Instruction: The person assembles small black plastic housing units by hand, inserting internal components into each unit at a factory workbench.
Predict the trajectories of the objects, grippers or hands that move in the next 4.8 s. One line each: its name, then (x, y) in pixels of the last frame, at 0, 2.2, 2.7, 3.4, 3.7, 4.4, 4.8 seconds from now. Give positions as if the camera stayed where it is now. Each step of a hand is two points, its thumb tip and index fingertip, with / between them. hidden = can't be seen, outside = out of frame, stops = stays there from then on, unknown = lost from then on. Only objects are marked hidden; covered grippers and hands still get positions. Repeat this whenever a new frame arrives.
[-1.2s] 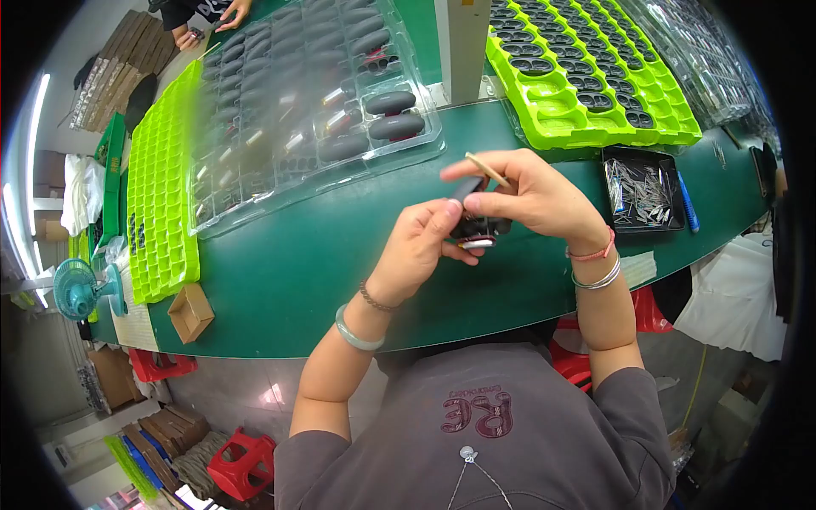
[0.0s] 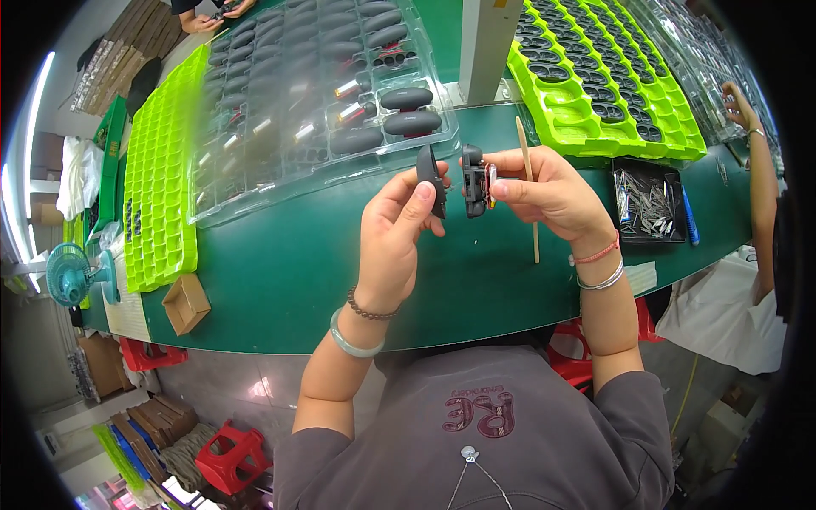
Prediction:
thin wooden stick: (529, 189) (521, 203) (512, 226) (648, 219) (644, 215) (640, 262) (588, 245)
black housing unit with battery: (476, 181) (467, 209) (464, 204) (461, 218) (460, 209) (475, 218) (492, 229)
black oval lid: (430, 181) (454, 205) (460, 192) (469, 209) (469, 201) (479, 207) (495, 213)
small metal hinge pin: hidden hidden hidden hidden hidden (623, 211) (523, 219)
left hand: (422, 180)/(440, 166) (448, 208)/(459, 198) (474, 245)/(449, 177) (461, 230)/(456, 196) (461, 221)/(454, 187) (478, 239)/(471, 189) (495, 259)/(487, 194)
right hand: (492, 185)/(468, 169) (473, 226)/(458, 188) (453, 225)/(477, 182) (636, 201)/(636, 202) (633, 194)/(631, 195) (635, 213)/(631, 214) (538, 223)/(542, 218)

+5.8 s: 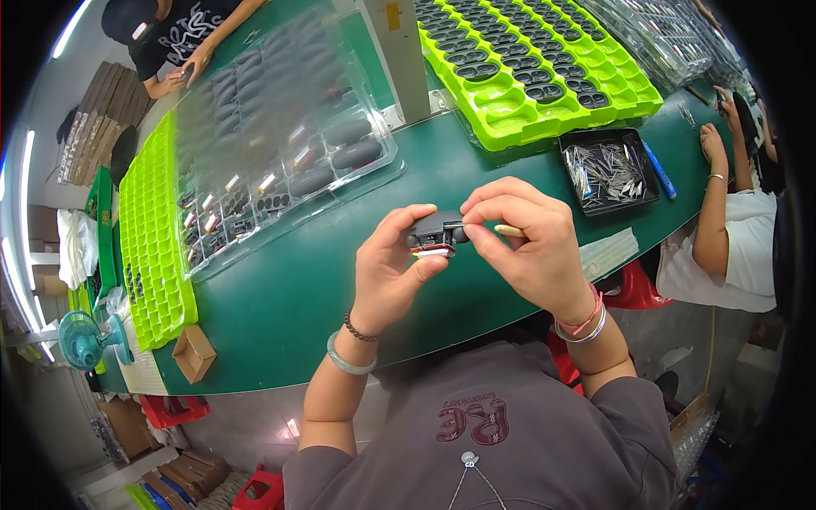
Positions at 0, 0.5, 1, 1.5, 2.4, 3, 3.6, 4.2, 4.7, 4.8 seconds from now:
thin wooden stick: (513, 232) (517, 232) (520, 231) (523, 231) (528, 243) (536, 247) (538, 255) (536, 257) (538, 243) (538, 245)
black housing unit with battery: (436, 236) (424, 245) (401, 241) (376, 237) (442, 244) (445, 247) (450, 253) stops
black oval lid: (437, 221) (422, 235) hidden hidden (444, 230) (448, 233) (452, 240) stops
small metal hinge pin: (455, 226) hidden hidden hidden (464, 235) (468, 238) (471, 246) (467, 248) hidden hidden
left hand: (449, 264)/(432, 208) (437, 262)/(429, 218) (455, 245)/(459, 200) (383, 238)/(379, 200) (450, 267)/(437, 218) (453, 268)/(442, 221) (455, 274)/(448, 228) stops
right hand: (477, 225)/(475, 219) (485, 242)/(480, 236) (430, 218)/(438, 206) (416, 224)/(415, 171) (495, 237)/(477, 223) (497, 243)/(480, 226) (495, 253)/(481, 236) (489, 253)/(477, 233) (493, 251)/(486, 241) (491, 252)/(486, 241)

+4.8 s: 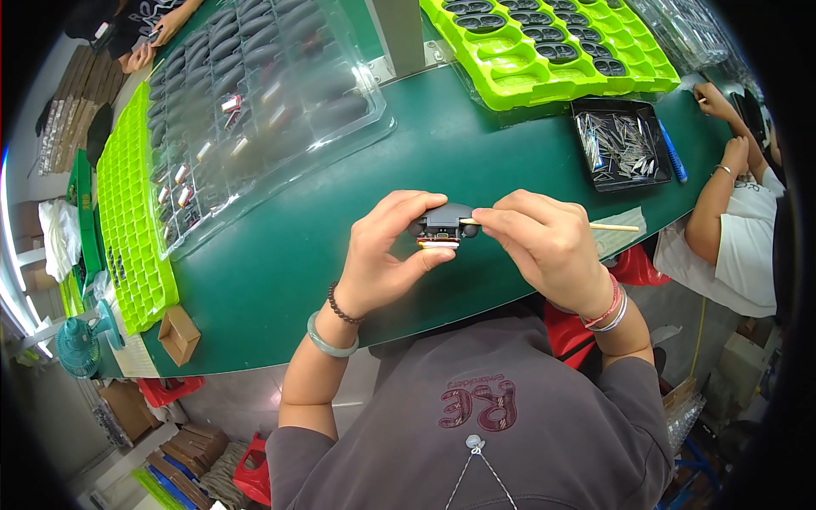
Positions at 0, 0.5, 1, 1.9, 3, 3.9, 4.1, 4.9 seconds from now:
thin wooden stick: (548, 224) (549, 230) (550, 225) (467, 160) (441, 186) (319, 60) (443, 85) (488, 149)
black housing unit with battery: (442, 229) (445, 234) (440, 231) (411, 192) (400, 174) (334, 88) (322, 65) (322, 65)
black oval lid: (446, 213) (447, 219) (445, 214) (423, 183) (409, 164) (333, 84) (322, 63) (322, 63)
black housing unit with battery: hidden hidden hidden (311, 47) (311, 47) (311, 47) (319, 44) (363, 136)
left hand: (452, 253)/(442, 199) (457, 262)/(443, 201) (452, 261)/(439, 196) (379, 202)/(415, 170) (384, 188)/(405, 168) (266, 66)/(265, 59) (310, 54)/(307, 47) (331, 148)/(339, 137)
right hand: (494, 228)/(489, 215) (495, 234)/(485, 222) (505, 226)/(500, 211) (451, 208)/(443, 154) (415, 201)/(398, 156) (327, 76)/(322, 59) (416, 110)/(403, 68) (425, 91)/(388, 97)

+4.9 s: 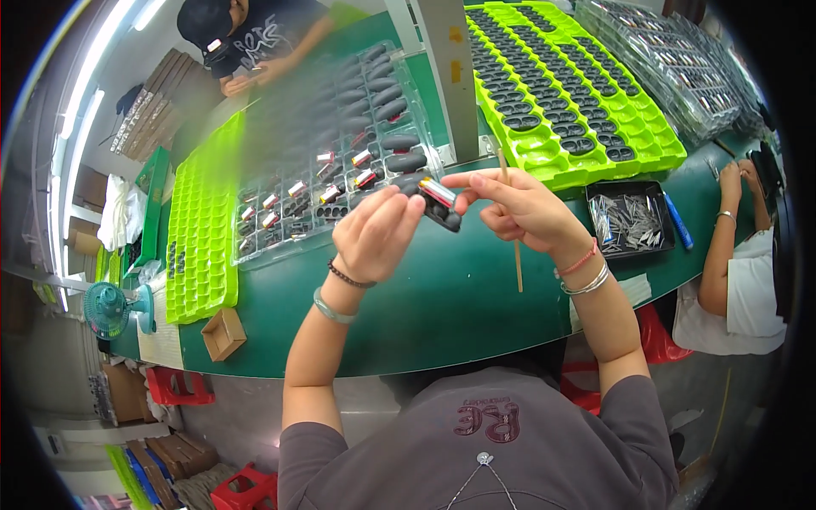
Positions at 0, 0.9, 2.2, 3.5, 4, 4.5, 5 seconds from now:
thin wooden stick: (513, 219) (593, 238) (522, 243) (513, 251) (513, 254) (511, 256) (516, 240)
black housing unit with battery: (431, 201) (607, 172) (477, 227) (474, 232) (465, 234) (460, 231) (467, 215)
black oval lid: (523, 122) (523, 122) (445, 236) (436, 244) (428, 237) (424, 236) (427, 225)
left hand: (408, 206)/(417, 198) (520, 174)/(515, 162) (435, 240)/(435, 200) (433, 235)/(435, 206) (415, 228)/(422, 204) (414, 234)/(417, 205) (413, 222)/(415, 194)
right hand: (474, 176)/(450, 178) (631, 173)/(598, 158) (481, 236)/(462, 229) (484, 217)/(474, 247) (476, 224)/(453, 237) (472, 217)/(461, 243) (474, 200)/(472, 232)

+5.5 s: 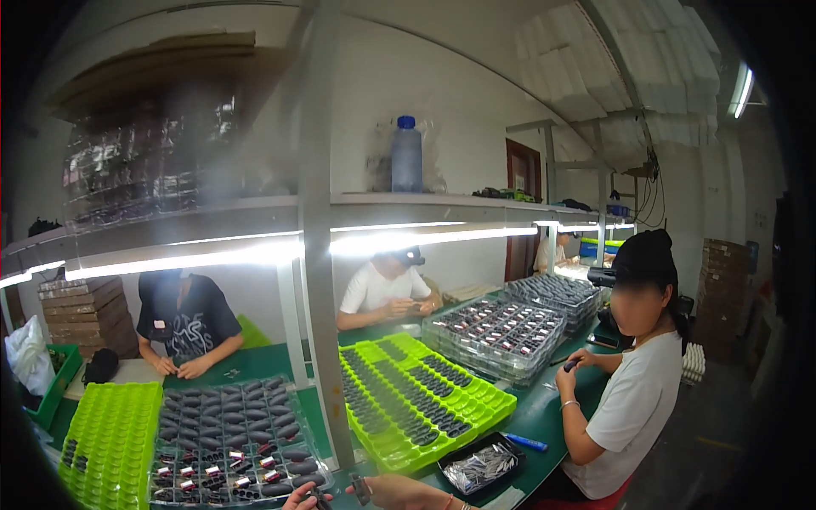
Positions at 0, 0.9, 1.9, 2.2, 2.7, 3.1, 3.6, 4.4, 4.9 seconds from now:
black housing unit with battery: (360, 488) (359, 493) (358, 500) stops
black oval lid: (318, 497) (325, 501) (342, 505) (343, 504) (344, 504) (345, 506) stops
left hand: (314, 497)/(313, 483) (322, 501)/(315, 482) (345, 506)/(336, 485) (345, 506)/(337, 486) (347, 506)/(337, 486) (346, 505)/(337, 487) (349, 507)/(337, 488) (348, 507)/(339, 490) outside/(343, 492)
right hand: (365, 473)/(359, 492) (366, 485)/(351, 492) (364, 492)/(352, 499) (364, 492)/(353, 501) (366, 493)/(352, 498) (365, 492)/(354, 496) (366, 493)/(356, 496) (364, 498)/(355, 499) (365, 501)/(354, 500)

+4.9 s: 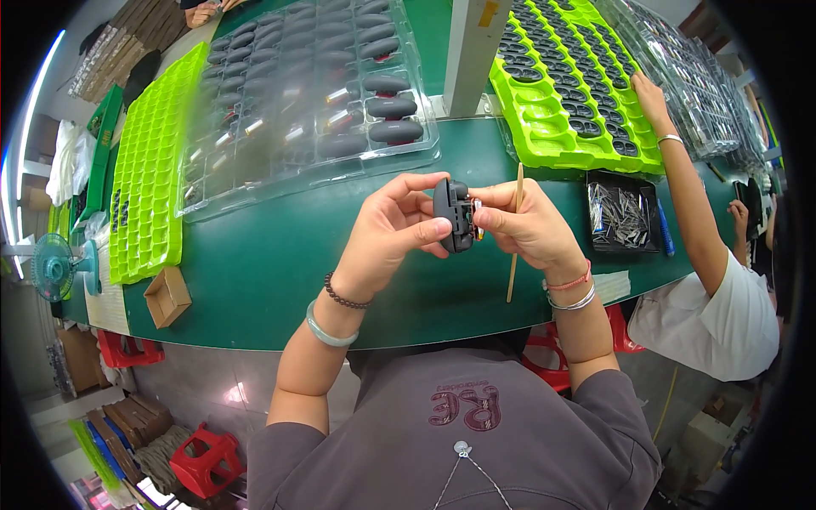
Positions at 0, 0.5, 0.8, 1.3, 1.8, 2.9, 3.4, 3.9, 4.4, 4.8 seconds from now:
thin wooden stick: (516, 232) (517, 232) (517, 234) (514, 233) (512, 235) (625, 210) (626, 200) (651, 184) (542, 205) (533, 219)
black housing unit with battery: (463, 215) (463, 212) (463, 214) (462, 213) (468, 225) (442, 209) stops
small metal hinge pin: hidden hidden hidden hidden hidden hidden hidden (623, 189) (468, 199) (465, 199)
right hand: (475, 213)/(456, 199) (475, 212)/(456, 196) (476, 209)/(456, 194) (470, 212)/(453, 196) (472, 235)/(455, 191) (613, 214)/(620, 213) (619, 205)/(620, 202) (631, 195)/(632, 196) (482, 202)/(483, 196) (482, 206)/(486, 198)

